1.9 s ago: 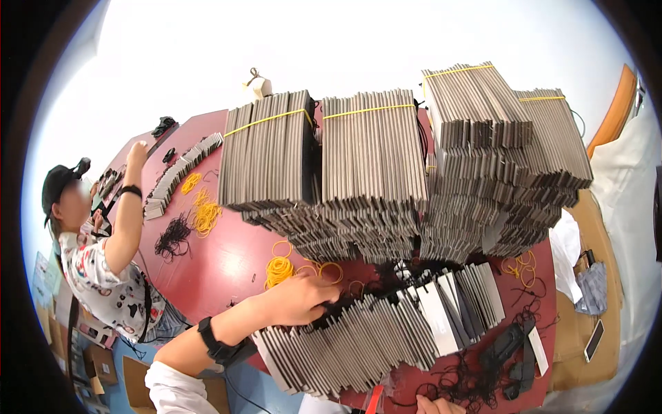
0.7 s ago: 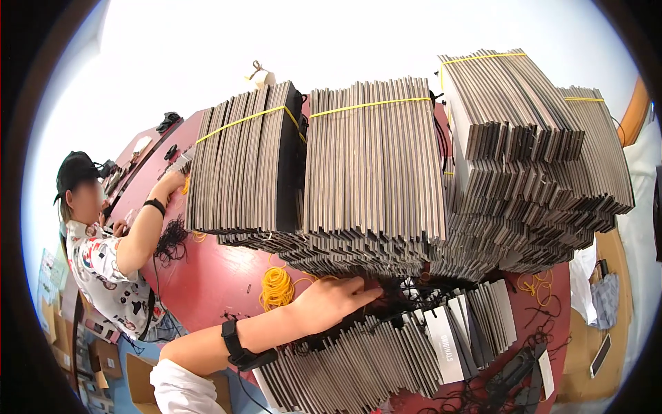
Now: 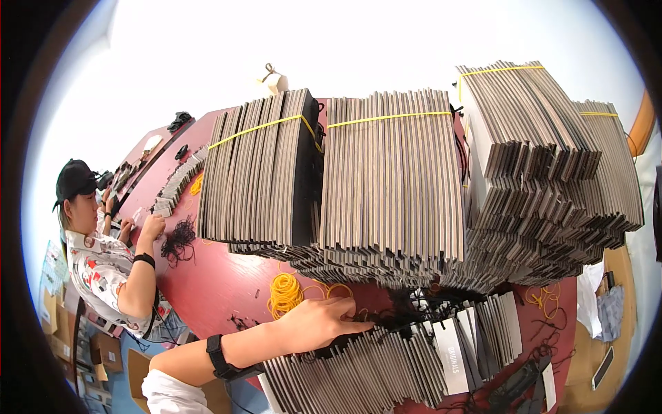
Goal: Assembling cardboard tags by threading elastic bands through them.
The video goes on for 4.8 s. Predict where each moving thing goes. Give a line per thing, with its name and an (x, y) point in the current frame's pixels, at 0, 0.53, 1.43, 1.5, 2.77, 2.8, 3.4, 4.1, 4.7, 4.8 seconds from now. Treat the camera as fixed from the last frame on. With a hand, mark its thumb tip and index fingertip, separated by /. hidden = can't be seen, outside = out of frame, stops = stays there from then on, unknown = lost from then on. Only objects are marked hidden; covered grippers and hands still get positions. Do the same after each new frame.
left hand: (339, 329)/(370, 325) (345, 310)/(358, 297) (365, 306)/(369, 300) (361, 305)/(369, 298) (338, 319)/(371, 314) (336, 321)/(370, 317) (329, 328)/(358, 311) (295, 316)/(302, 309) (336, 327)/(355, 319) (333, 332)/(348, 323)

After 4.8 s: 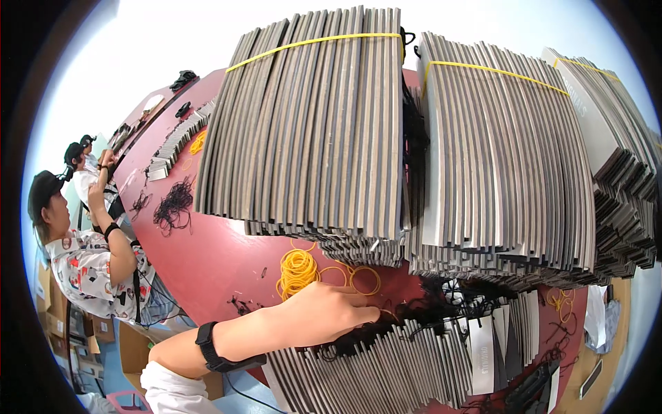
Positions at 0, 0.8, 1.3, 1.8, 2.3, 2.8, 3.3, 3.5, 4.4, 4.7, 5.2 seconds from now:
left hand: (354, 324)/(372, 315) (349, 310)/(359, 300) (363, 303)/(367, 294) (328, 292)/(337, 282) (426, 409)/(430, 405) outside/(434, 411) outside outside outside outside outside
right hand: outside/(436, 412) outside/(434, 411) outside/(434, 412) outside outside outside outside outside outside outside outside

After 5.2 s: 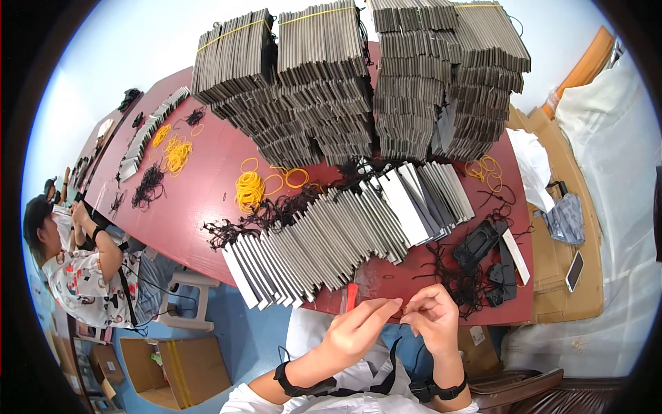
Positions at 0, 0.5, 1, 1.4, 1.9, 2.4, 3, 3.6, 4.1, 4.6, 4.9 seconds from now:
black elastic cord: (401, 321) (402, 323) (401, 322) (405, 318) (404, 315) (399, 316) (371, 286) (422, 299) (390, 311) (397, 325) (398, 326)
left hand: (387, 315)/(394, 302) (388, 315)/(393, 302) (382, 319)/(394, 298) (399, 321)/(398, 304) (398, 315)/(401, 308) (387, 307)/(393, 299) (322, 261)/(324, 262) (406, 303)/(411, 301) (384, 305)/(387, 301) (389, 316)/(388, 311) (397, 324)/(395, 320)
right hand: (402, 315)/(415, 299) (404, 317)/(416, 304) (402, 315)/(416, 303) (405, 319)/(418, 311) (401, 314)/(414, 310) (398, 312)/(409, 308) (419, 311)/(410, 305) (432, 276)/(437, 271) (405, 340)/(406, 332) (401, 325)/(406, 319) (398, 329)/(406, 322)

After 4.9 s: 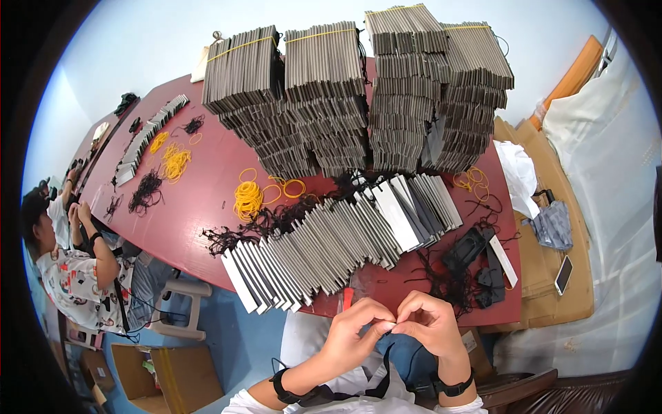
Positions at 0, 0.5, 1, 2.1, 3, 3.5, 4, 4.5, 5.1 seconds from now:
black elastic cord: (393, 326) (392, 334) (391, 332) (395, 309) (386, 319) (390, 326) (388, 325) (385, 315) (390, 319)
left hand: (392, 325)/(389, 320) (392, 330)/(389, 327) (391, 326)/(390, 328) (398, 317)/(400, 302) (397, 332)/(400, 322) (389, 333)/(398, 329) (390, 332)/(395, 327) (385, 319)/(383, 312) (389, 319)/(391, 317)
right hand: (393, 329)/(400, 322) (393, 331)/(395, 322) (394, 325)/(395, 324) (406, 309)/(410, 307) (405, 320)/(408, 317) (400, 329)/(406, 322) (402, 332)/(404, 321) (396, 319)/(402, 312) (402, 324)/(401, 311)

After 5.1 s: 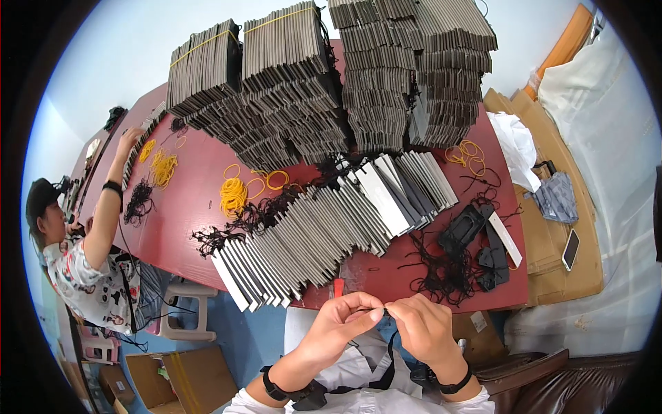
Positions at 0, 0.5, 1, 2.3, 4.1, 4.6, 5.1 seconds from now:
black elastic cord: (383, 310) (378, 308) (378, 314) (371, 317) (358, 329) (359, 338) (354, 354)
left hand: (381, 310)/(383, 308) (380, 308)/(383, 305) (383, 313)/(387, 306) (324, 321)/(325, 313) (331, 329)/(330, 326) (338, 344)/(333, 340) (338, 361)/(335, 355)
right hand: (396, 315)/(393, 302) (398, 313)/(393, 296) (400, 312)/(399, 304) (418, 316)/(420, 311) (383, 337)/(385, 335) (381, 341)/(380, 339) (372, 362)/(367, 359)

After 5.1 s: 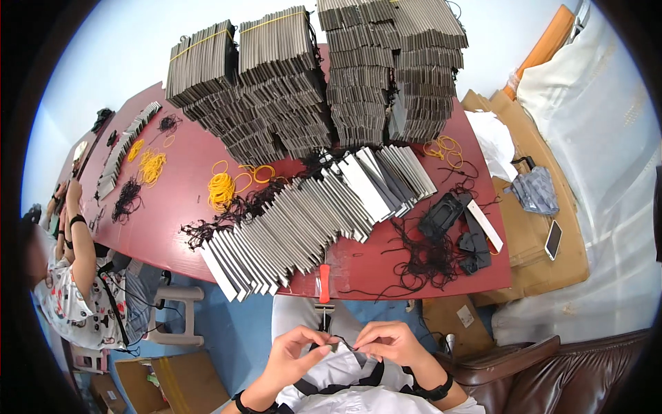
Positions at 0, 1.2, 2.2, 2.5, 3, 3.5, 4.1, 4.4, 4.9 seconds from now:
black elastic cord: (342, 342) (330, 323) (184, 272) (190, 237) stops
dark and white cardboard tag: hidden (354, 343) (230, 303) (208, 258) (213, 271) stops
black elastic cord: (370, 293) (370, 293) (370, 293) (370, 293) (380, 291) (389, 288) (382, 289) (379, 278) (374, 281)
left hand: (327, 349)/(324, 343) (307, 304)/(306, 301) (152, 257)/(157, 254) (166, 248)/(160, 239) (209, 266)/(204, 262) (345, 277)/(350, 266) (358, 268)/(359, 263) (365, 276)/(362, 269) (368, 282)/(363, 272)
right hand: (362, 349)/(356, 346) (343, 357)/(332, 333) (261, 328)/(247, 299) (221, 280)/(210, 250) (334, 279)/(341, 273) (394, 275)/(396, 273) (391, 280)/(390, 268) (387, 277)/(391, 264) (381, 276)/(384, 265)

